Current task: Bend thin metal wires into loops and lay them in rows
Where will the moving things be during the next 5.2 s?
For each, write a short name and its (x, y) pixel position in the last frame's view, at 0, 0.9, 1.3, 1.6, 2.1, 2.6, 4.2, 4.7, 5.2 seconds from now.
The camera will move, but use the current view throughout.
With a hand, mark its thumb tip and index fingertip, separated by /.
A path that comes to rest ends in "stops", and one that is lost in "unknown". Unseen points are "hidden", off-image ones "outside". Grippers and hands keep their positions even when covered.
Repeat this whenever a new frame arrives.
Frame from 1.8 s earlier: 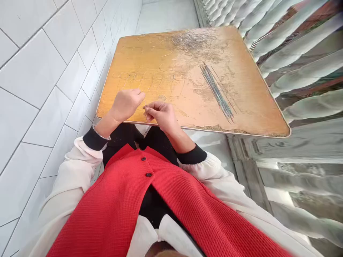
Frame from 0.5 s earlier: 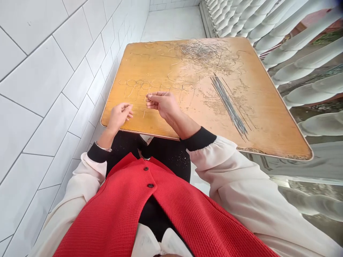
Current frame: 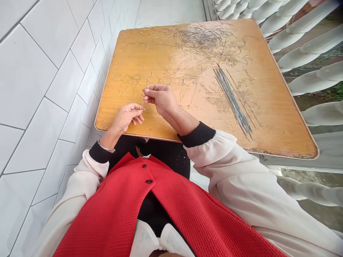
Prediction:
thin looped metal wire: (145, 96) (145, 98) (120, 109) (122, 110) (118, 105) stops
thin bent metal wire: hidden hidden hidden hidden hidden hidden (178, 77) (195, 59) (174, 63)
left hand: (141, 111)/(143, 111) (145, 118)/(145, 116) (121, 121)/(120, 116) (119, 122)/(122, 117) (116, 119)/(115, 117) (93, 107)/(93, 103) unknown
right hand: (141, 90)/(145, 93) (143, 98)/(148, 98) (121, 104)/(123, 103) (124, 108)/(126, 106) (152, 95)/(152, 94) (244, 62)/(241, 58) (187, 71)/(183, 71) (196, 60)/(190, 64) (182, 59)/(176, 62)

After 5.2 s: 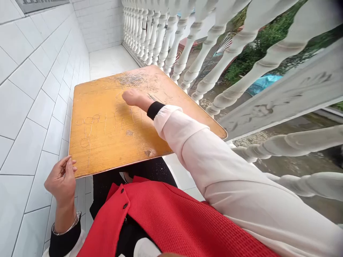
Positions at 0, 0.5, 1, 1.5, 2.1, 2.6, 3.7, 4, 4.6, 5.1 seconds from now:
thin bent metal wire: (124, 101) (151, 170) (139, 166) (128, 156) (126, 156) (117, 166) (128, 158) (129, 154) (129, 153) (121, 161)
left hand: (70, 160)/(69, 156) (103, 145)/(103, 139) (108, 152)/(110, 154) (108, 154)/(110, 153) (109, 150)/(110, 152) (103, 141)/(102, 143) (105, 151)/(103, 155) (109, 152)/(107, 158) (112, 150)/(108, 155) (114, 149)/(111, 153)
right hand: (128, 98)/(125, 99) (143, 157)/(142, 154) (128, 163)/(126, 162) (116, 155)/(118, 154) (116, 152)/(117, 155) (121, 176)/(117, 177) (133, 162)/(130, 157) (127, 155)/(128, 153) (125, 155)/(128, 152) (119, 169)/(122, 162)

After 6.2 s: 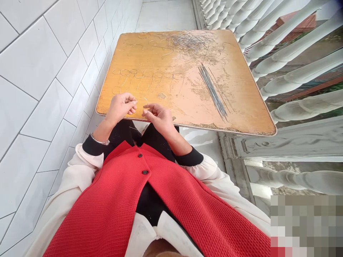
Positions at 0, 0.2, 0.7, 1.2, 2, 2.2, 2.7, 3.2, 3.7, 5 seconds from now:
left hand: (135, 103)/(135, 104) (135, 105)/(136, 106) (137, 105)/(142, 103) (137, 104)/(139, 101) (138, 104)/(137, 110) (139, 104)/(138, 111) (142, 100)/(142, 109) (136, 101)/(137, 106) (144, 98)/(143, 108) (141, 106)/(140, 111)
right hand: (142, 111)/(142, 109) (145, 104)/(142, 100) (145, 100)/(143, 100) (145, 97)/(145, 102) (143, 104)/(143, 104) (141, 104)/(141, 106) (145, 99)/(141, 105) (140, 110)/(140, 110) (140, 116)/(138, 114) (142, 112)/(138, 120)

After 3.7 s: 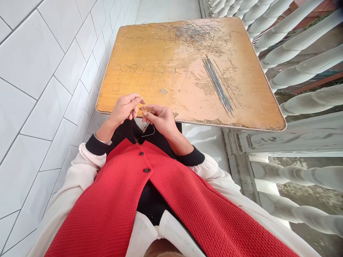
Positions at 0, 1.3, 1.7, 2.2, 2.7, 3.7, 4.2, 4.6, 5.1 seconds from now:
thin bent metal wire: (146, 113) (142, 108) (143, 108) (142, 108) (141, 111) (131, 101) (130, 98) stops
left hand: (145, 94)/(144, 104) (142, 102)/(140, 107) (140, 100)/(142, 107) (141, 100)/(144, 105) (144, 102)/(145, 108) (127, 90)/(129, 95) (129, 88)/(129, 95) stops
right hand: (141, 113)/(139, 111) (143, 109)/(139, 117) (141, 110)/(137, 118) (139, 112)/(136, 120) (139, 113)/(136, 120) (140, 114)/(136, 114) (136, 121)/(132, 117) (138, 125)/(131, 119) (145, 122)/(142, 122)

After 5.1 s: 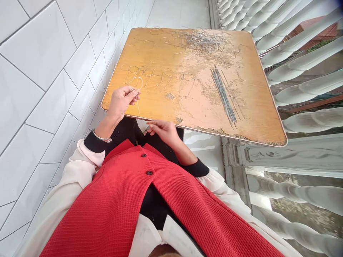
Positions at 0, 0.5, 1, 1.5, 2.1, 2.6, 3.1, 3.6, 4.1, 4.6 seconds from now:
thin bent metal wire: (137, 96) (152, 110) (153, 109) (154, 112) (163, 103) (162, 96) (166, 92) (171, 93) (172, 101) (165, 107)
left hand: (139, 90)/(138, 97) (153, 106)/(153, 111) (155, 115)/(154, 116) (157, 114)/(157, 116) (165, 105)/(163, 108) (158, 97)/(157, 99) (153, 88)/(157, 88) (156, 94)/(158, 93) (153, 95)/(157, 95) (155, 97)/(157, 96)
right hand: (148, 124)/(146, 124) (151, 105)/(149, 106) (156, 101)/(155, 105) (154, 107)/(153, 109) (161, 98)/(161, 100) (162, 96)/(162, 99) (163, 94)/(163, 99) (176, 83)/(170, 91) (171, 90)/(167, 90) (165, 93)/(162, 97)

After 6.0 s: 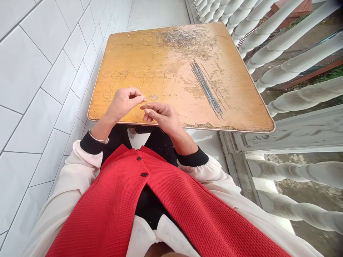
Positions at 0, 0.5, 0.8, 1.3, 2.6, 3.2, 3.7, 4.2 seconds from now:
thin bent metal wire: (146, 106) (148, 116) (146, 111) (145, 110) (146, 111) (134, 117) (146, 114) (142, 111)
left hand: (142, 99)/(142, 104) (146, 96)/(143, 103) (139, 105)/(138, 108) (137, 107)/(140, 108) (139, 106)/(140, 109) (133, 103)/(135, 105) (134, 92)/(132, 103) (134, 97)/(132, 103)
right hand: (144, 109)/(140, 111) (143, 105)/(144, 111) (144, 106)/(144, 108) (146, 102)/(143, 106) (145, 97)/(145, 103) (137, 113)/(137, 118) (140, 111)/(143, 115) (137, 112)/(139, 113)

